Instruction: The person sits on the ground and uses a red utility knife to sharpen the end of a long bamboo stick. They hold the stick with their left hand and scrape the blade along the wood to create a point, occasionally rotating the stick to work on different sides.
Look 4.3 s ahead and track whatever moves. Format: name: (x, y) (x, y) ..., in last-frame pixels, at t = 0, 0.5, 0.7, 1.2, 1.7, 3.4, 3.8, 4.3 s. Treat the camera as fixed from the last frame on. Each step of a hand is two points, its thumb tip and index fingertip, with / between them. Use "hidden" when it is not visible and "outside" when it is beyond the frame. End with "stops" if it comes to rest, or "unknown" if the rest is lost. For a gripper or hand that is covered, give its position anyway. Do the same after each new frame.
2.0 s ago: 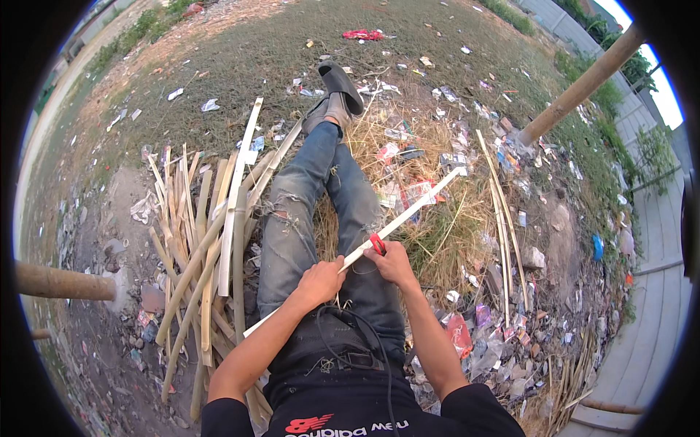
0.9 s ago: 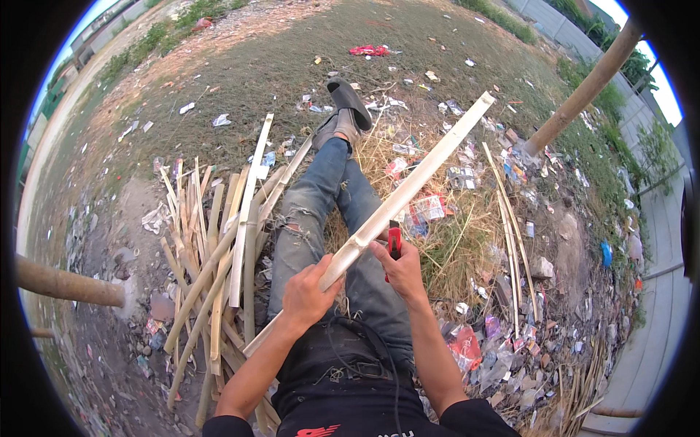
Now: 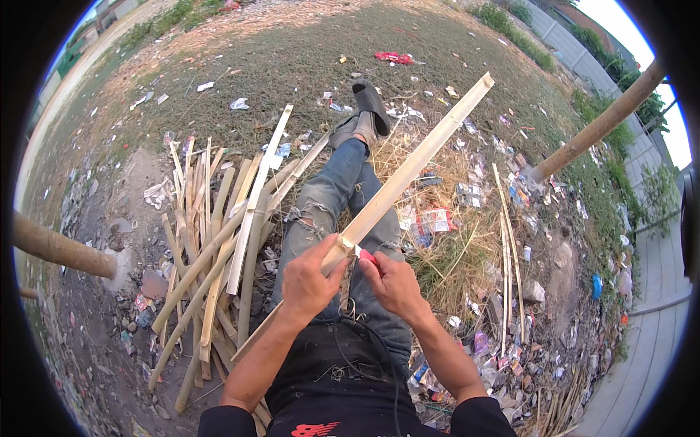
long split bamboo strip: (363, 224) (363, 237) (373, 244) (365, 232) (362, 216) (346, 281) (355, 264) (364, 244)
red utility knife: (369, 259) (418, 216) (412, 233) (363, 262) (364, 240) (485, 200) (492, 193) (419, 222)
left hand: (347, 262)/(335, 234) (342, 279)/(333, 251) (346, 286)/(338, 257) (341, 271)/(334, 241) (338, 256)/(331, 224) (285, 336)/(281, 307) (289, 325)/(283, 296) (314, 307)/(305, 279)
right hand: (362, 262)/(375, 269) (404, 223)/(413, 236) (409, 224)/(414, 238) (355, 267)/(374, 270) (354, 246)/(374, 244) (483, 191)/(478, 211) (478, 179)/(474, 191) (395, 217)/(393, 220)

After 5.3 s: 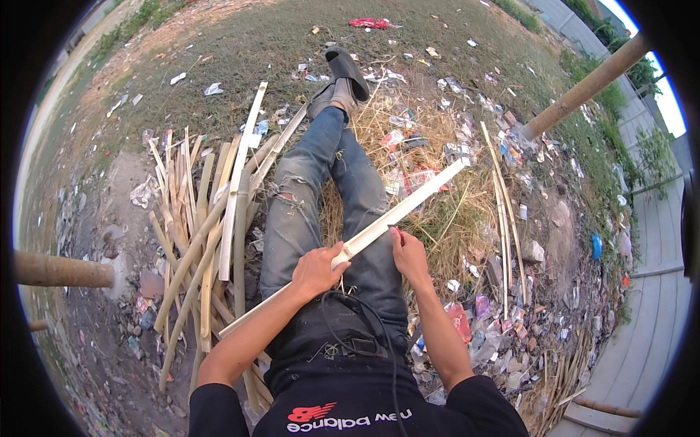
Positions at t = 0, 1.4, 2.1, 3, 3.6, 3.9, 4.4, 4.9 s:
long split bamboo strip: (350, 250) (368, 239) (371, 237) (361, 236) (359, 233) (362, 235) (359, 234) (337, 254)
red utility knife: (397, 235) (393, 248) (393, 233) (388, 224) (395, 236) (393, 222) (377, 236) (381, 227)
left hand: (347, 265)/(339, 243) (372, 245)/(366, 239) (372, 244)/(364, 237) (364, 232)/(351, 256) (363, 229)/(355, 253) (365, 228)/(356, 254) (363, 231)/(352, 255) (328, 260)/(315, 281)
right hand: (394, 230)/(396, 243) (385, 235)/(397, 254) (378, 237)/(384, 244) (382, 221)/(385, 231) (387, 221)/(394, 242) (385, 219)/(386, 232) (372, 232)/(383, 242) (376, 225)/(381, 235)

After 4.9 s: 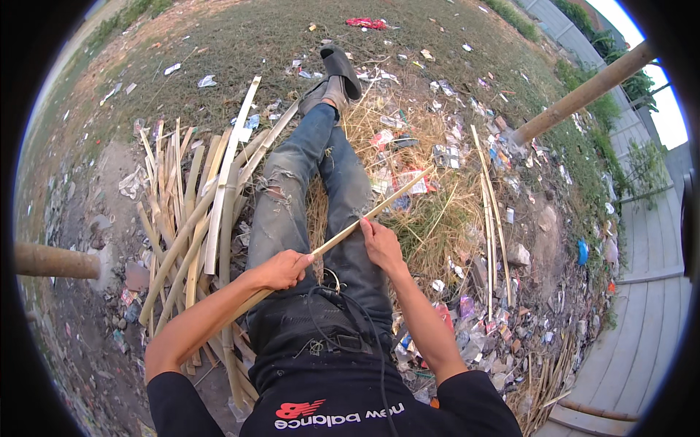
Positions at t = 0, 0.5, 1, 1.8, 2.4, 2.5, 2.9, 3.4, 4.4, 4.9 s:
long split bamboo strip: (323, 249) (296, 271) (289, 266) (288, 271) (282, 272) (278, 272) (273, 265) (257, 239) (298, 145) (320, 127)
red utility knife: (367, 224) (410, 205) (418, 206) (442, 202) (429, 207) (428, 211) (427, 221) (426, 236) (393, 291) (386, 297)
left hand: (314, 255)/(300, 277) (236, 307)/(226, 323) (225, 303)/(220, 321) (218, 305)/(227, 297) (219, 308)/(222, 292) (218, 306)/(217, 285) (241, 311)/(238, 297) (208, 233)/(223, 226) (283, 131)/(305, 105) (316, 109)/(328, 99)
right hand: (363, 221)/(367, 232) (404, 201)/(408, 214) (412, 201)/(420, 211) (428, 191)/(427, 202) (414, 202)/(413, 211) (412, 205)/(412, 213) (414, 214)/(413, 216) (417, 226)/(417, 227) (387, 286)/(388, 293) (378, 296)/(383, 296)

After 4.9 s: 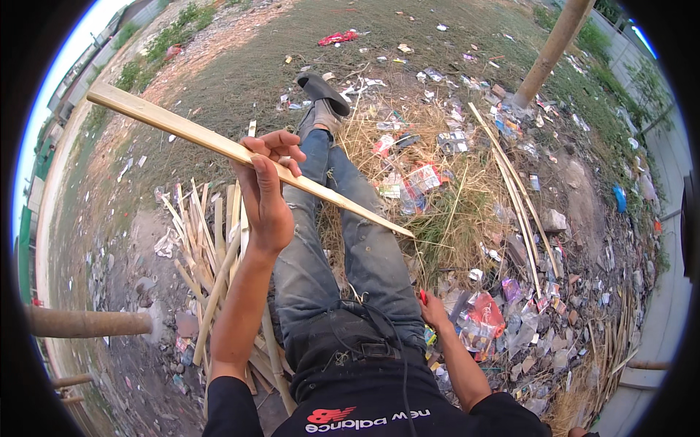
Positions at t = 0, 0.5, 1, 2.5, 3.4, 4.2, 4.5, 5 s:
long split bamboo strip: (268, 168) (349, 120) (373, 106) (403, 95) (385, 95) (395, 98) (385, 96) (373, 99)
machete with dark blade: (444, 319) (444, 319) (452, 320) (518, 170) (579, 172) (583, 162) (496, 212) (551, 170)
left hand: (254, 157)/(270, 141) (342, 83)/(346, 80) (361, 25)/(362, 29) outside/(392, 18) (361, 6)/outside outside/(374, 18) outside/(363, 18) outside/(345, 14)
right hand: (415, 299)/(422, 297) (444, 325)/(465, 322) (420, 360)/(443, 353) (486, 268)/(479, 265) (517, 257)/(503, 255) (514, 259)/(504, 262) (470, 270)/(465, 282) (506, 261)/(492, 265)

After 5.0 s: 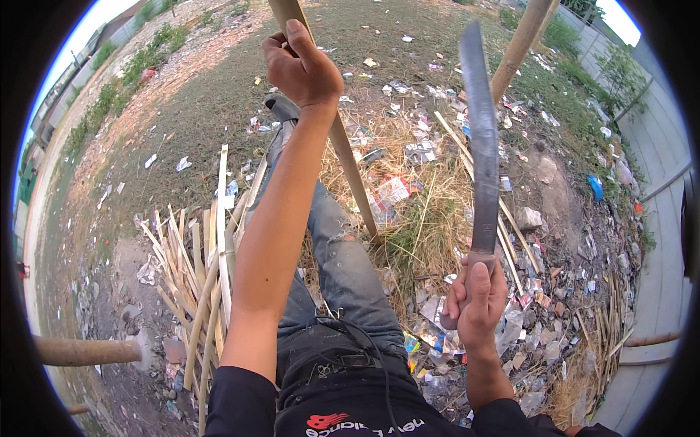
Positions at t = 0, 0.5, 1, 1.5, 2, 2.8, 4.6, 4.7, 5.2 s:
long split bamboo strip: (331, 120) (333, 118) (333, 112) (335, 106) (334, 107) (320, 110) (336, 116) (339, 117) (351, 123)
machete with dark blade: (485, 175) (495, 163) (398, 194) (414, 181) (410, 215) (400, 229) (427, 197) (493, 165) (534, 152)
left hand: (292, 21)/(303, 39) (306, 18)/(297, 39) (299, 17)/(295, 39) (324, 21)/(325, 44) (331, 40)/(325, 54) (305, 68)/(302, 71) (317, 42)/(330, 80) (312, 41)/(330, 77) (316, 47)/(337, 83)
right hand: (472, 265)/(459, 270) (460, 260)/(452, 264) (434, 276)/(434, 279) (436, 271)/(432, 275) (430, 270)/(427, 279) (430, 281)/(432, 290) (441, 272)/(442, 281) (484, 262)/(472, 269) (498, 266)/(481, 274)

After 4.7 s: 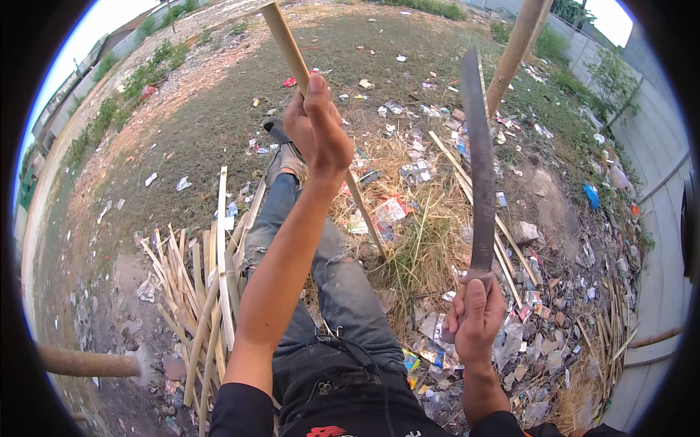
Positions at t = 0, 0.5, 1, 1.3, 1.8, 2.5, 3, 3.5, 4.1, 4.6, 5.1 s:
long split bamboo strip: (334, 147) (345, 153) (331, 156) (331, 149) (329, 165) (310, 165) (273, 168) (209, 260) (225, 291) (187, 225) (263, 122)
machete with dark blade: (482, 186) (521, 171) (541, 186) (412, 212) (453, 180) (525, 173) (419, 243) (441, 240) (400, 244) (389, 224) (392, 169)
left hand: (307, 74)/(325, 107) (311, 80)/(332, 113) (278, 84)/(311, 108) (280, 86)/(310, 109) (273, 97)/(304, 118) (235, 101)/(277, 125) (183, 110)/(224, 130) (57, 274)/(70, 275) (92, 319)/(106, 323) (59, 195)/(76, 216) (232, 51)/(233, 80)
right hand: (476, 280)/(465, 287) (489, 283)/(474, 291) (489, 300)/(478, 292) (436, 296)/(440, 301) (456, 289)/(456, 291) (479, 296)/(466, 286) (429, 300)/(427, 306) (435, 286)/(435, 292) (404, 296)/(410, 299) (393, 266)/(398, 270) (393, 220)/(392, 231)

